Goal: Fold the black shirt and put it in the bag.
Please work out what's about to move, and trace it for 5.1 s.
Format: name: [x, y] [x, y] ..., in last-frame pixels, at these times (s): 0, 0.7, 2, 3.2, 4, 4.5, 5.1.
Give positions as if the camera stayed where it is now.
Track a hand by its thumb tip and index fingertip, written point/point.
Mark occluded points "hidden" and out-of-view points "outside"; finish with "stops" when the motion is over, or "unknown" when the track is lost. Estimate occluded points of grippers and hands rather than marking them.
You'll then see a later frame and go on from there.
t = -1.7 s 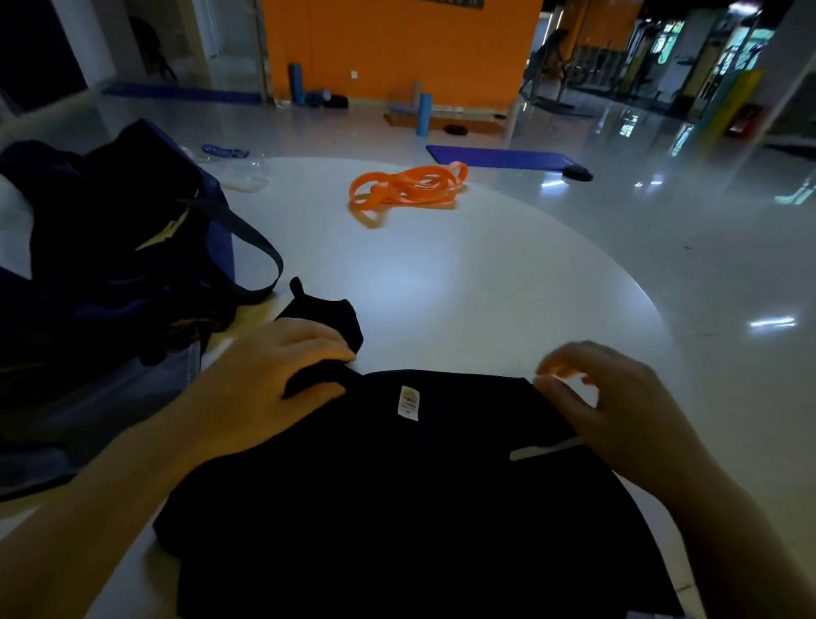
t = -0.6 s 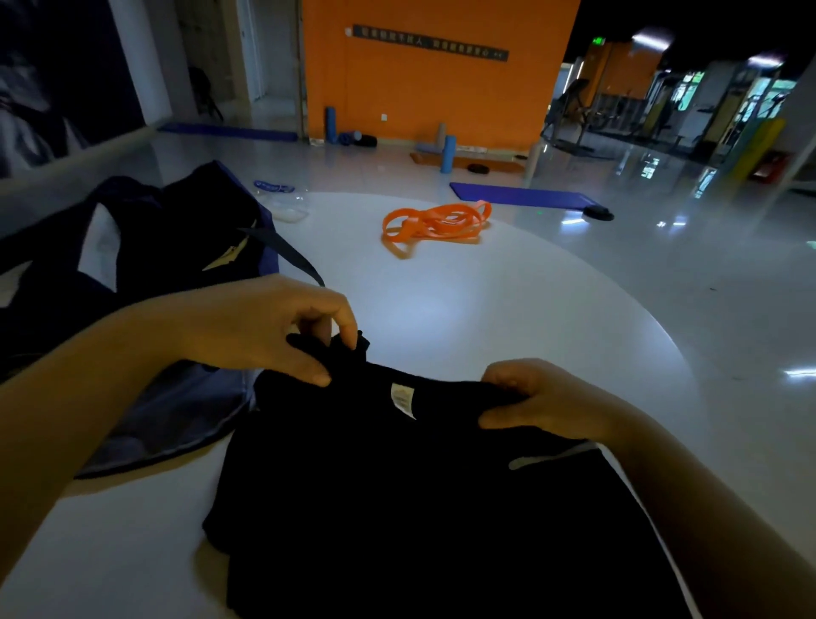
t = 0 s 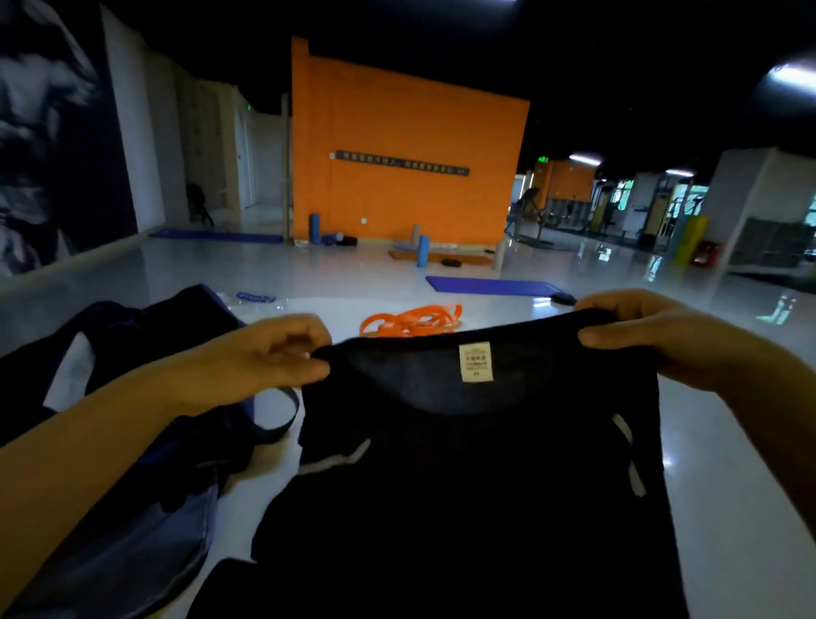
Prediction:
black t-shirt: [465, 498] [433, 299] [410, 298] [385, 310] [409, 266] [462, 200] hidden
left hand: [328, 376]/[331, 373] [301, 69]/[295, 104] [220, 168]/[281, 139] [190, 130]/[236, 57] [141, 114]/[178, 9] outside unknown
right hand: [612, 354]/[568, 346] [590, 160]/[583, 146] [668, 140]/[619, 157] [589, 196]/[556, 138] [665, 129]/[627, 59] outside unknown

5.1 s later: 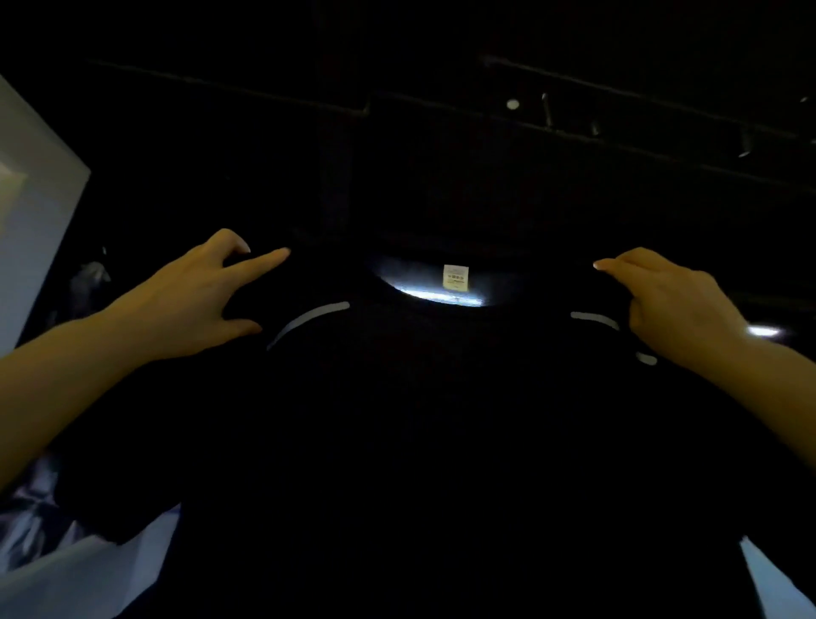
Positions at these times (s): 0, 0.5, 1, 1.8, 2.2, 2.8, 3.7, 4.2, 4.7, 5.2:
black t-shirt: [446, 466] outside outside outside outside outside outside outside outside outside
left hand: [255, 333]/[279, 240] [340, 578]/[362, 512] outside outside outside outside outside outside outside outside
right hand: [624, 295]/[594, 260] [571, 557]/[569, 549] outside outside outside outside outside outside outside outside

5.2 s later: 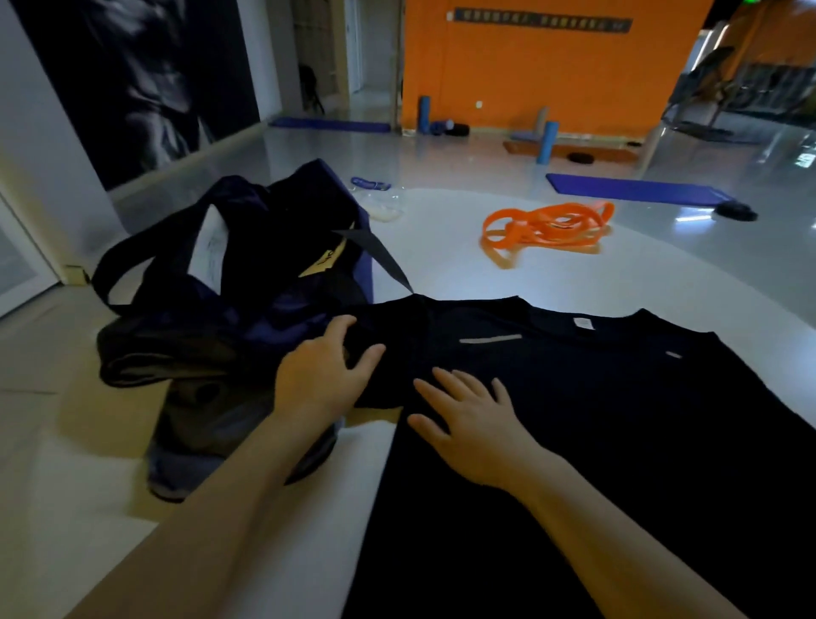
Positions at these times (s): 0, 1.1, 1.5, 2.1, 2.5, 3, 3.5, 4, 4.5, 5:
black t-shirt: [587, 466] [585, 490] [586, 493] [581, 472] [576, 464] [569, 431] [561, 411] [590, 322] [599, 488] [579, 462]
left hand: [378, 339]/[351, 308] [414, 411]/[416, 380] [402, 434]/[417, 413] [467, 373]/[465, 346] [478, 366]/[474, 333] [481, 299]/[470, 284] [465, 285]/[451, 281] [495, 138]/[494, 133] [468, 425]/[492, 403] [435, 359]/[458, 348]
right hand: [411, 413]/[414, 373] [512, 384]/[521, 345] [546, 400]/[555, 356] [487, 383]/[489, 354] [655, 399]/[676, 372] [697, 326]/[707, 338] [702, 313]/[710, 311] [810, 180]/outside [800, 495]/[798, 459] [793, 436]/[793, 419]

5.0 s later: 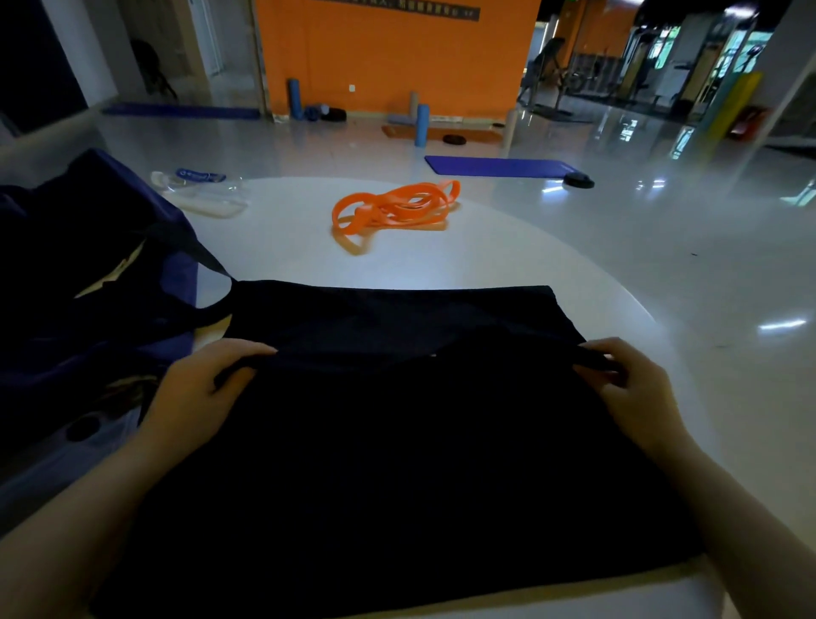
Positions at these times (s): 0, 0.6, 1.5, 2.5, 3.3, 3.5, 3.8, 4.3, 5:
black t-shirt: [408, 440] [407, 463] [406, 484] [459, 550] [467, 548] [474, 545] outside [453, 530] [475, 491]
left hand: [253, 366]/[275, 350] [207, 487]/[225, 469] outside/[303, 546] [211, 512]/[246, 428] [214, 532]/[240, 487] [215, 479]/[228, 482] [44, 471]/[55, 444] [400, 288]/[402, 269] [440, 309]/[438, 307]
right hand: [578, 371]/[574, 358] [652, 443]/[645, 431] [507, 542]/[503, 441] outside/[420, 591] outside outside outside [641, 556]/[565, 483] [642, 448]/[631, 436]

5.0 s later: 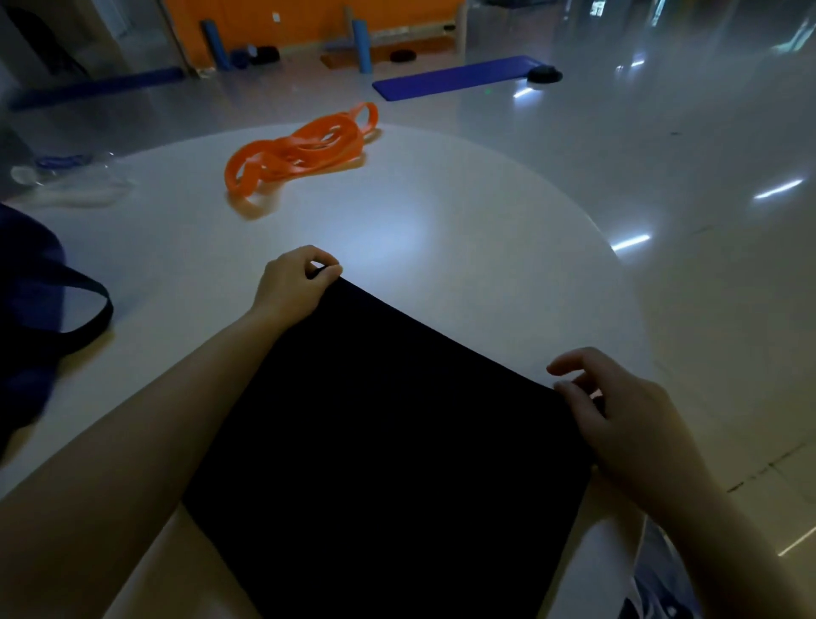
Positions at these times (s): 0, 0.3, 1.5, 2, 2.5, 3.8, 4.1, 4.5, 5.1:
black t-shirt: [389, 459] [386, 460] [368, 447] [335, 520] outside [395, 488] [386, 483] [376, 486] [275, 489]
left hand: [337, 264]/[338, 262] [336, 261]/[329, 254] outside/[313, 552] unknown
right hand: [557, 381]/[545, 370] [550, 377]/[547, 373] [374, 561]/[383, 454] unknown

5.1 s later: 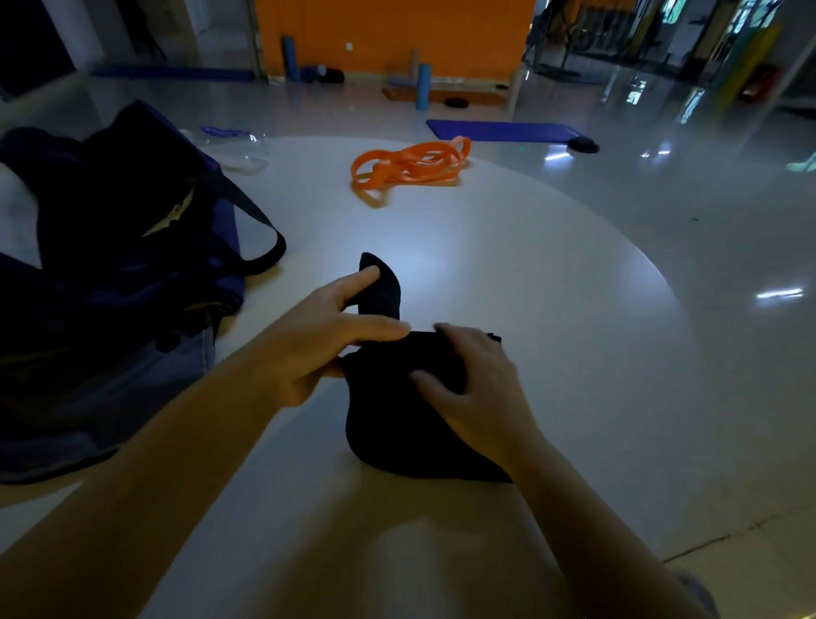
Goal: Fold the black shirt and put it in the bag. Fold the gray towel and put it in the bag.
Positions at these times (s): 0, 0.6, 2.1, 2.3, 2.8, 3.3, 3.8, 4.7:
black t-shirt: [421, 396] [458, 398] [640, 339] [640, 339] [640, 339] [640, 339] [640, 339] [623, 341]
navy duffel bag: [115, 268] [115, 268] [115, 268] [115, 268] [78, 280] [102, 297] [275, 356] [360, 343]
left hand: [409, 328]/[391, 265] [473, 400]/[464, 323] [454, 305]/[462, 302] [262, 303]/[259, 305] [57, 288]/[8, 244] [83, 323]/[30, 264] [271, 408]/[237, 334] [644, 401]/[635, 365]
right hand: [411, 365]/[433, 314] [494, 375]/[519, 328] [495, 315]/[488, 302] [322, 306]/[317, 288] [129, 280]/[157, 220] [170, 313]/[200, 248] [347, 407]/[374, 320] [642, 324]/[671, 301]

